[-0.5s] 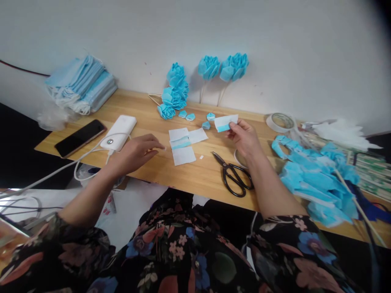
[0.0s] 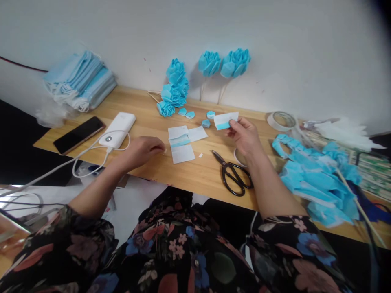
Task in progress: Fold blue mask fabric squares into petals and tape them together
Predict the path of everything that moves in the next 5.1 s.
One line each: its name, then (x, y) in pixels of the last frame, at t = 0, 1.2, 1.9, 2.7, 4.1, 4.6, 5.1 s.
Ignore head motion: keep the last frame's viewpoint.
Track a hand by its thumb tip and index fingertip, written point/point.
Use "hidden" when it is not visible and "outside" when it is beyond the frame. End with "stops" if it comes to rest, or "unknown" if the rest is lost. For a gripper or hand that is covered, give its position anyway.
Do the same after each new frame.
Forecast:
small white tape backing scrap: (200, 155) (200, 155) (179, 150) (157, 144) (155, 154) stops
left hand: (161, 149)/(162, 152) (167, 145)/(163, 149) (199, 153)/(196, 156) (155, 141)/(155, 146) (157, 145)/(156, 153) (154, 143)/(153, 152) (153, 143)/(152, 151)

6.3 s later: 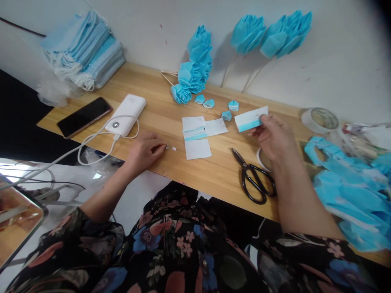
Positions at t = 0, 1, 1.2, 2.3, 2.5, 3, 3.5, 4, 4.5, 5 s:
blue and white mask fabric piece: (250, 119) (248, 120) (248, 120) (247, 120) (247, 120) (247, 120) (252, 113) (241, 107) (233, 114) (234, 117)
left hand: (165, 144)/(166, 149) (153, 150)/(162, 143) (153, 150)/(163, 143) (159, 141)/(166, 135) (165, 142)/(173, 137) (171, 139)/(176, 132) (220, 129)/(219, 126) (239, 112)/(228, 122) (232, 120)/(222, 129) (230, 121)/(222, 129)
right hand: (259, 115)/(260, 123) (255, 118)/(257, 123) (255, 117)/(256, 123) (255, 117)/(256, 123) (254, 116)/(255, 123) (256, 117)/(255, 123) (270, 108)/(261, 116) (287, 91)/(252, 106) (250, 116)/(243, 125) (260, 114)/(241, 116)

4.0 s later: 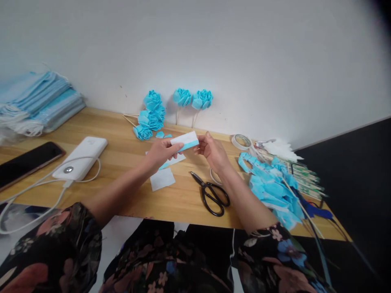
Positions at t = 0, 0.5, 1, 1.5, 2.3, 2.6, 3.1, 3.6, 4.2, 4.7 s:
blue and white mask fabric piece: (185, 142) (182, 146) (184, 148) (187, 148) (186, 146) (184, 145) (183, 146) (183, 147) (184, 141) (184, 122)
left hand: (185, 144)/(180, 152) (182, 150)/(177, 158) (181, 152)/(178, 158) (180, 145)/(175, 153) (184, 150)/(182, 157) (184, 149)/(180, 157) (182, 149)/(178, 154) (187, 151)/(180, 157) (188, 143)/(180, 151) (186, 123)/(180, 132)
right hand: (205, 132)/(193, 140) (192, 146)/(192, 152) (198, 145)/(189, 147) (190, 152)/(190, 153) (187, 153)/(188, 150) (186, 155)/(186, 146) (195, 154)/(187, 144) (190, 156)/(183, 159) (190, 147)/(184, 149) (191, 132)/(184, 129)

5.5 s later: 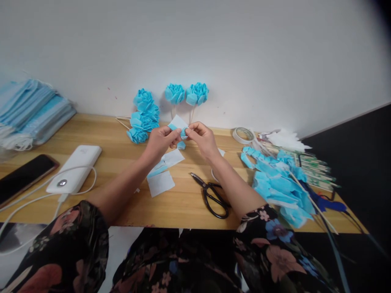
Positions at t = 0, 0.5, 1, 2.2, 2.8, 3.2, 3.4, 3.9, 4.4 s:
blue and white mask fabric piece: (178, 126) (179, 125) (181, 126) (183, 138) (184, 138) (182, 140) (183, 138) (184, 137) (179, 130)
right hand: (185, 129)/(188, 131) (185, 127)/(185, 120) (184, 133)/(184, 130) (189, 136)/(187, 135) (190, 137)/(186, 136) (189, 138)/(185, 138) (191, 131)/(185, 126) (185, 132)/(187, 136) (190, 127)/(190, 128)

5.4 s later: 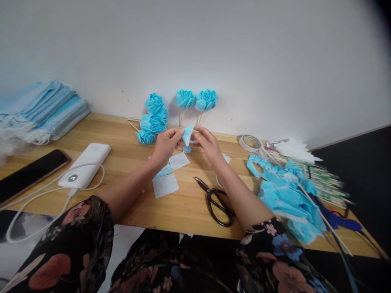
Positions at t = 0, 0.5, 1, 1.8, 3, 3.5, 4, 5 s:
left hand: (185, 131)/(184, 138) (185, 132)/(183, 140) (187, 133)/(185, 141) (185, 128)/(186, 135) (188, 133)/(184, 139) (190, 135)/(186, 140) (190, 135)/(186, 140) (190, 138)/(187, 141)
right hand: (194, 133)/(192, 130) (186, 140)/(189, 142) (189, 137)/(191, 144) (192, 138)/(196, 144) (190, 140)/(188, 141) (189, 139)/(190, 140) (189, 139)/(191, 129) (189, 137)/(192, 140)

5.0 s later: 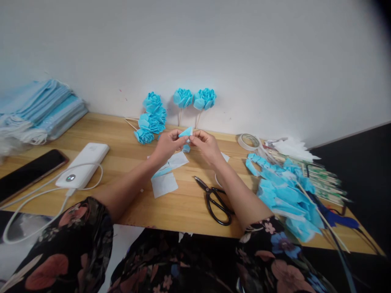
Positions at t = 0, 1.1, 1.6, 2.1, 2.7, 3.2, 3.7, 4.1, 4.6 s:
blue and white mask fabric piece: (186, 133) (186, 139) (186, 138) (185, 137) (186, 137) (185, 138) (185, 134) (185, 132) (180, 150)
left hand: (189, 137)/(186, 141) (189, 141)/(187, 142) (189, 140)/(187, 142) (189, 137)/(186, 140) (190, 137)/(187, 141) (187, 138)/(185, 141) (187, 134)/(184, 137) (186, 133)/(183, 136) (184, 150)/(178, 154)
right hand: (188, 136)/(191, 139) (194, 136)/(188, 137) (194, 136)/(187, 137) (195, 133)/(190, 131) (190, 138)/(193, 142) (192, 135)/(192, 141) (206, 172)/(200, 170) (202, 179)/(198, 181) (201, 173)/(201, 175)

